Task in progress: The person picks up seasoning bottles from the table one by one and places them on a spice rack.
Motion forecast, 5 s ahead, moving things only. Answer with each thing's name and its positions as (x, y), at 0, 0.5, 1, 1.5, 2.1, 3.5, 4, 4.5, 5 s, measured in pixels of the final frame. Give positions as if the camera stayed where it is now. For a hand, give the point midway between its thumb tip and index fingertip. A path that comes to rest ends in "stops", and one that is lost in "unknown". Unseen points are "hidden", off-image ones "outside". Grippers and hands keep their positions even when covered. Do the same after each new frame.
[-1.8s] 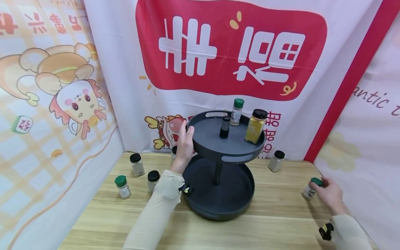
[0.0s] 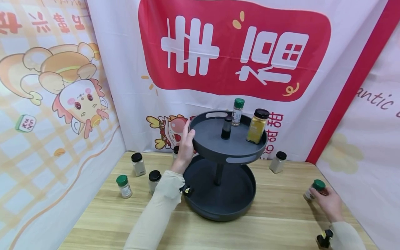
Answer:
green-capped seasoning bottle: (314, 190) (313, 188) (310, 180) (305, 175) (301, 167) (289, 147) (287, 139) (284, 131) (282, 127)
right hand: (312, 187) (311, 184) (306, 177) (302, 172) (297, 164) (285, 143) (284, 136) (281, 127) (279, 121)

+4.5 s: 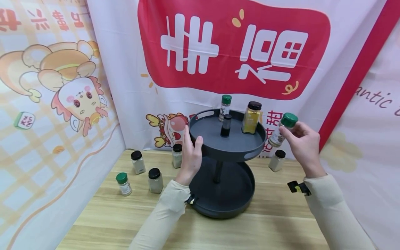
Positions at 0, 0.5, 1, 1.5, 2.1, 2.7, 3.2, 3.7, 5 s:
green-capped seasoning bottle: (283, 129) (281, 125) (273, 122) (268, 121) (263, 123) (262, 128) stops
right hand: (279, 125) (278, 120) (270, 118) (264, 117) (260, 119) (259, 123) (257, 125) (257, 127) (261, 126)

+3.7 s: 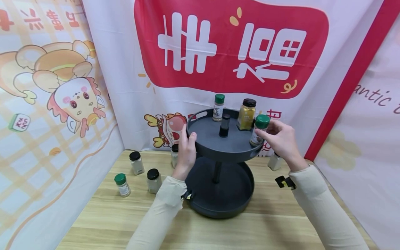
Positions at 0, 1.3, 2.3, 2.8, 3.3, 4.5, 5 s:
right hand: (255, 127) (259, 126) (276, 147) (281, 161) (284, 164) (279, 158) (276, 156)

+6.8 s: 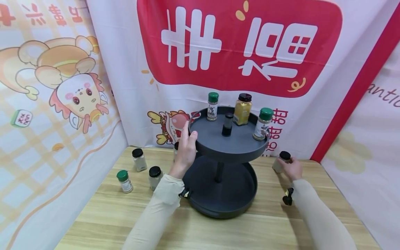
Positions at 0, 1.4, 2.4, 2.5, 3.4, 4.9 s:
black-capped jar of white seasoning: (281, 162) (281, 159) (279, 148) (279, 147) (280, 144) (285, 137)
right hand: (278, 160) (278, 158) (276, 144) (276, 143) (278, 137) (283, 129)

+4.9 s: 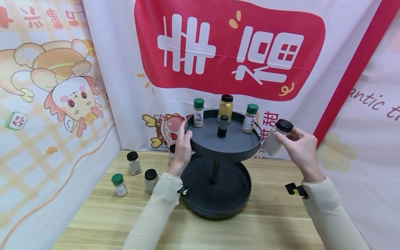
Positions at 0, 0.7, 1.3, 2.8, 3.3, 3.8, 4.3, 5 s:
black-capped jar of white seasoning: (277, 137) (277, 133) (278, 130) (268, 122) (264, 120) (259, 120) (254, 125) (253, 129)
right hand: (275, 130) (275, 124) (276, 122) (267, 114) (262, 112) (257, 112) (252, 121) (251, 125)

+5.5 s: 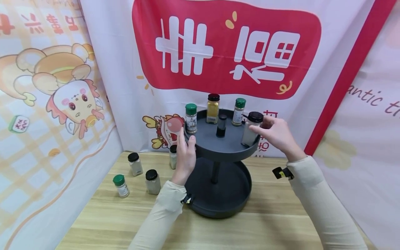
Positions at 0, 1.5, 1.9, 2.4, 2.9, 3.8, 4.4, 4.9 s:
right hand: (250, 127) (263, 144) (261, 158) (254, 170) (248, 178) stops

